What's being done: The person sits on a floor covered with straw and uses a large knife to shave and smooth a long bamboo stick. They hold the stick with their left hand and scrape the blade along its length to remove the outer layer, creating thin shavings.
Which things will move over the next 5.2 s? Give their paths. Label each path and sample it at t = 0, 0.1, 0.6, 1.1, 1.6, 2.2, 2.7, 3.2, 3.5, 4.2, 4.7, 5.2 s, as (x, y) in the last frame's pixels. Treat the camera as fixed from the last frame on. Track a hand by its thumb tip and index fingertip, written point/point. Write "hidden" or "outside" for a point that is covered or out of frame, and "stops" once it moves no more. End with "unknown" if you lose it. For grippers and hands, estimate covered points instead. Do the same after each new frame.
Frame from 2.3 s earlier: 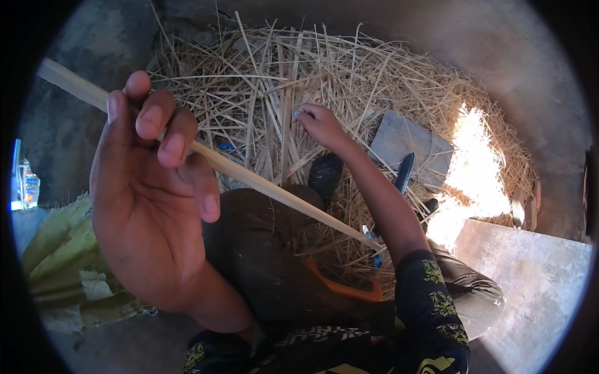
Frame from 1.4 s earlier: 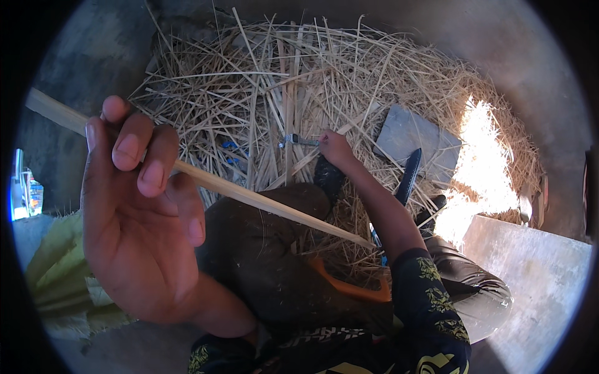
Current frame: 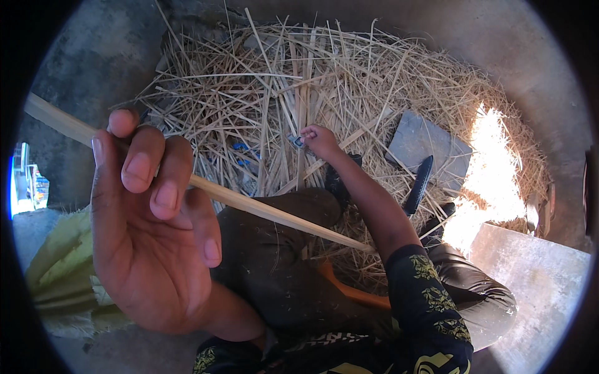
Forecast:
long bamboo strip: (201, 185) (201, 183) (207, 186) (207, 188) (203, 192) (389, 56) (475, 63) (493, 48) (491, 67) (513, 93) (519, 102) (498, 95)
large black knife: (418, 187) (418, 187) (418, 187) (418, 187) (424, 205) (451, 247) (543, 328) hidden hidden (546, 326) (540, 341) (512, 318)
left hand: (106, 158)/(128, 113) (107, 158)/(130, 108) (110, 168)/(126, 113) (101, 160)/(121, 117) (38, 175)/(77, 80) unknown
right hand: (303, 141)/(302, 133) (305, 141)/(303, 135) (304, 151)/(303, 145) (350, 139)/(346, 136) (388, 226)/(397, 228) (414, 219)/(416, 227) (468, 231)/(464, 235) (429, 212)/(422, 226) (448, 215)/(440, 230) (460, 207)/(451, 215) (453, 210)/(441, 216) (438, 216)/(430, 226)

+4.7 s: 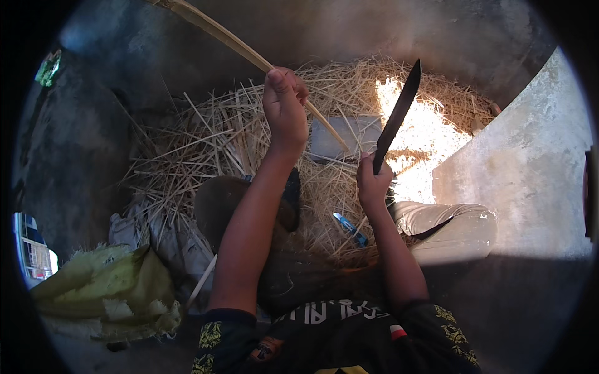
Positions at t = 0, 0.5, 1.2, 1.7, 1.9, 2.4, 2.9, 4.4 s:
long bamboo strip: (262, 64) (252, 71) (272, 68) (269, 63) (270, 64) (309, 56) (328, 60) (288, 66)
large black knife: (395, 122) (365, 147) (389, 154) (347, 148) (396, 140) (343, 160) (340, 159) (382, 116)
left hand: (272, 74)/(293, 84) (265, 75)/(291, 86) (279, 73)/(298, 89) (278, 72)/(296, 90) (282, 77)/(298, 94) (333, 75)/(324, 85) (334, 96)/(332, 91) (306, 89)/(306, 85)
right hand: (362, 159)/(359, 170) (362, 174)/(361, 185) (370, 164)/(369, 178) (356, 178)/(361, 185) (362, 157)/(358, 168) (346, 189)/(352, 195) (349, 188)/(353, 196) (361, 155)/(360, 173)

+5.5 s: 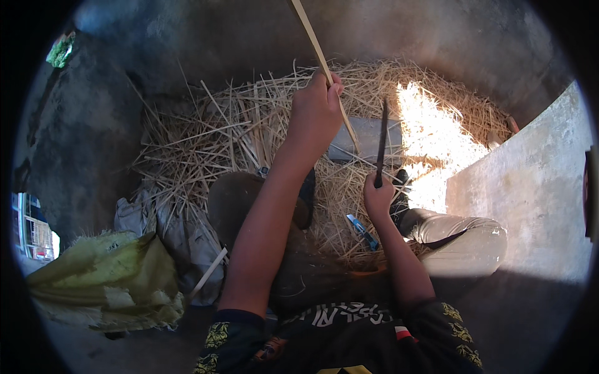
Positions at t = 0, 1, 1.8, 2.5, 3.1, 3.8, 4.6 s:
long bamboo strip: (324, 65) (305, 63) (283, 60) (282, 63) (292, 60) (309, 58) (314, 68)
large black knife: (382, 147) (362, 175) (389, 138) (367, 156) (371, 159) (373, 168) (371, 167)
left hand: (333, 89)/(334, 84) (327, 88)/(329, 87) (315, 88)/(318, 89) (314, 89)/(317, 88) (323, 84)/(326, 83) (336, 90)/(341, 90) (345, 99)/(352, 103)
right hand: (365, 176)/(371, 186) (363, 189)/(363, 198) (368, 170)/(366, 178) (367, 186)/(370, 198) (366, 187)/(368, 197) stops

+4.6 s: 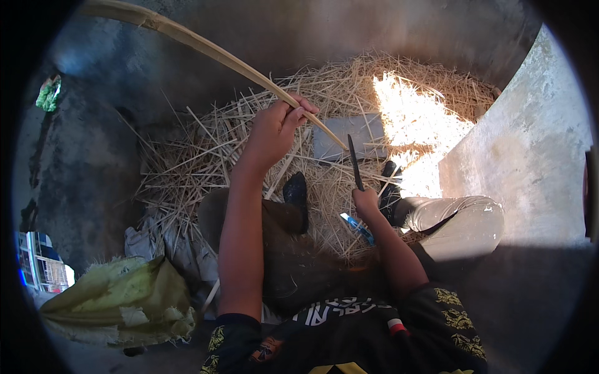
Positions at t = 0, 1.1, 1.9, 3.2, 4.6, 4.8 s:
long bamboo strip: (266, 84) (261, 95) (258, 89) (242, 100) (239, 92) (237, 93)
large black knife: (355, 165) (359, 157) (352, 152) (369, 122) (350, 145) (356, 137)
left hand: (300, 106)/(309, 108) (312, 113)/(318, 114) (309, 109)/(316, 111) (275, 94)/(282, 106) (278, 91)/(277, 101) (275, 91)/(273, 102)
right hand: (353, 189)/(357, 199) (358, 178)/(361, 188) (352, 182)/(354, 195) (349, 162)/(353, 174) (353, 177)/(353, 187) (353, 171)/(358, 182)

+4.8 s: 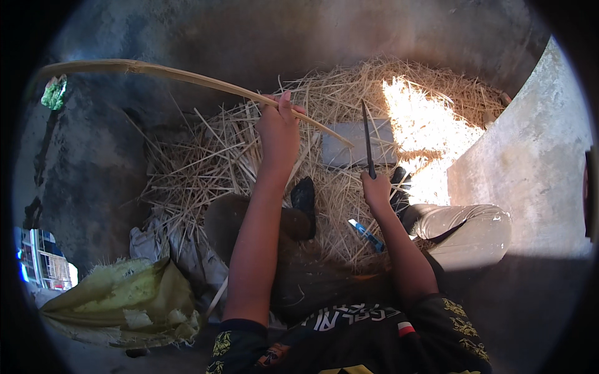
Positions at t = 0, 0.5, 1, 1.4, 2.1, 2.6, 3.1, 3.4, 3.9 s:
long bamboo strip: (249, 94) (241, 105) (244, 104) (245, 101) (265, 85) (270, 84) (269, 85) (257, 92) (263, 94)
large black knife: (368, 142) (371, 124) (391, 97) (369, 123) (359, 149) (364, 159) (365, 163) (394, 118) (396, 138)
left hand: (288, 94)/(286, 105) (275, 101)/(277, 109) (277, 101)/(281, 109) (284, 102)/(284, 107) (295, 94)/(295, 100) (304, 97)/(307, 105) (301, 96)/(304, 103) (290, 100)/(294, 105) (293, 99)/(297, 104)
right hand: (363, 176)/(369, 187) (361, 167)/(364, 179) (371, 144)/(371, 156) (364, 160)/(367, 170) (366, 172)/(370, 183) (365, 179)/(369, 188) (364, 185)/(368, 195) (368, 162)/(369, 173) (368, 165)/(370, 180)

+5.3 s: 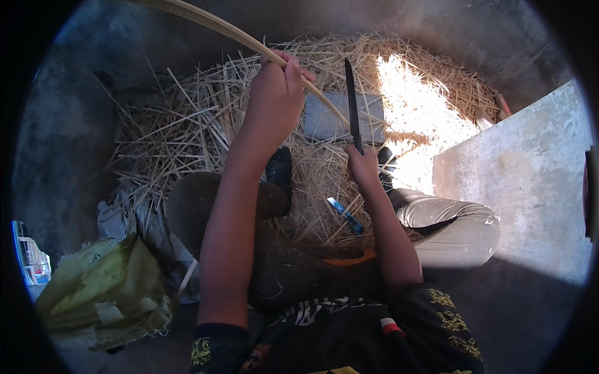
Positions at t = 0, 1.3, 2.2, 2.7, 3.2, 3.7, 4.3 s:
long bamboo strip: (262, 50) (262, 49) (268, 46) (268, 48) (267, 53) (263, 56) (211, 45)
large black knife: (353, 109) (356, 152) (360, 144) (354, 142) (359, 141) (356, 145) (361, 113)
left hand: (296, 59)/(297, 64) (299, 59)/(302, 65) (305, 61)/(305, 63) (305, 62)/(307, 69) (301, 67)/(304, 73) (297, 66)/(298, 71) (254, 34)/(278, 41)
right hand: (352, 148)/(352, 163) (351, 166)/(357, 177) (353, 167)/(355, 175) (350, 167)/(350, 177) (350, 164)/(353, 174) (346, 169)/(349, 177) (352, 146)/(353, 156)

